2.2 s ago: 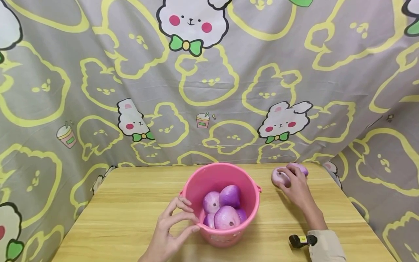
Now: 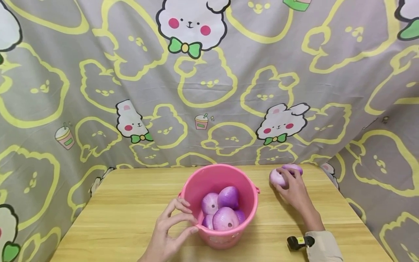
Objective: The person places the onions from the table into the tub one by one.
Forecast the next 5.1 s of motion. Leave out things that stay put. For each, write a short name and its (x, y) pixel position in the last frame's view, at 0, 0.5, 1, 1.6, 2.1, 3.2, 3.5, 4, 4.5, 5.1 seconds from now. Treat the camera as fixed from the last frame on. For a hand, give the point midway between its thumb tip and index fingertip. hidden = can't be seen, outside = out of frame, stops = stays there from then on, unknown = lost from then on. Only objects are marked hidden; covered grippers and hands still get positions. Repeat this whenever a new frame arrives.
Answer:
pale purple onion: (279, 178) (280, 175) (280, 173) (281, 171) (283, 170) (285, 166) (287, 165) (288, 163) (290, 162) (292, 161)
right hand: (278, 179) (279, 177) (280, 175) (281, 171) (282, 170) (284, 166) (286, 165) (287, 165) (288, 163) (290, 164)

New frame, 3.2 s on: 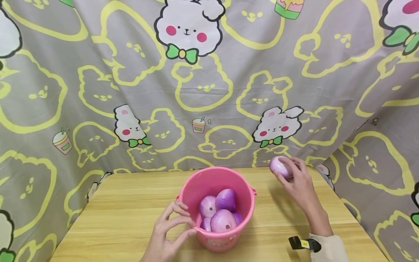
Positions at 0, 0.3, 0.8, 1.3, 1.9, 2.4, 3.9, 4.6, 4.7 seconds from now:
pale purple onion: (281, 167) (283, 166) (283, 164) (285, 163) (287, 162) (288, 161) (283, 162) (271, 169) (268, 169)
right hand: (280, 168) (282, 166) (282, 166) (284, 165) (286, 165) (285, 165) (281, 167) (272, 176) (269, 176)

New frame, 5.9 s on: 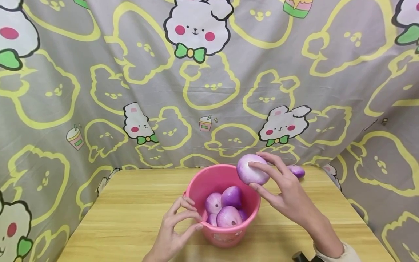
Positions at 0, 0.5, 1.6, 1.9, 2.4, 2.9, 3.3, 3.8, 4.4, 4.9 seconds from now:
pale purple onion: (253, 170) (243, 172) (227, 176) (222, 178) (218, 182) (213, 190) (207, 204) stops
right hand: (252, 178) (241, 180) (225, 185) (221, 187) (216, 190) (213, 193) (215, 195) (227, 189) (242, 177) (252, 169)

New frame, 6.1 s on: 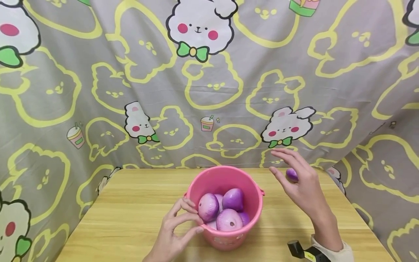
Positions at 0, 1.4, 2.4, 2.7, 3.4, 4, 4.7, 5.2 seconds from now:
right hand: (273, 164) (291, 158) (297, 157) (297, 158) (299, 162) (298, 165) (297, 168) (296, 170)

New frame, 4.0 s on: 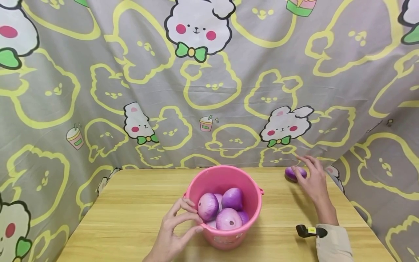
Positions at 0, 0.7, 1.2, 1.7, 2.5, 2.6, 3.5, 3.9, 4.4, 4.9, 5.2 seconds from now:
flat purple onion: (295, 173) (295, 173) (295, 173) (295, 173) (293, 172) (293, 172) (294, 173) (296, 172) (297, 170) (299, 168) (299, 166)
right hand: (297, 164) (296, 167) (294, 168) (294, 171) (291, 173) (291, 173) (293, 172) (294, 172) (296, 170) (299, 167) (299, 166)

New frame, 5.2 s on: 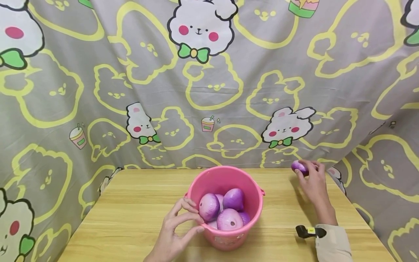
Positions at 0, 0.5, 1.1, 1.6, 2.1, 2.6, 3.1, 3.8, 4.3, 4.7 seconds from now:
flat purple onion: (301, 167) (302, 164) (303, 161) (305, 160) (307, 157) (309, 155) (309, 154) (311, 152) stops
right hand: (301, 167) (302, 164) (303, 162) (305, 160) (306, 158) (307, 157) (308, 156) stops

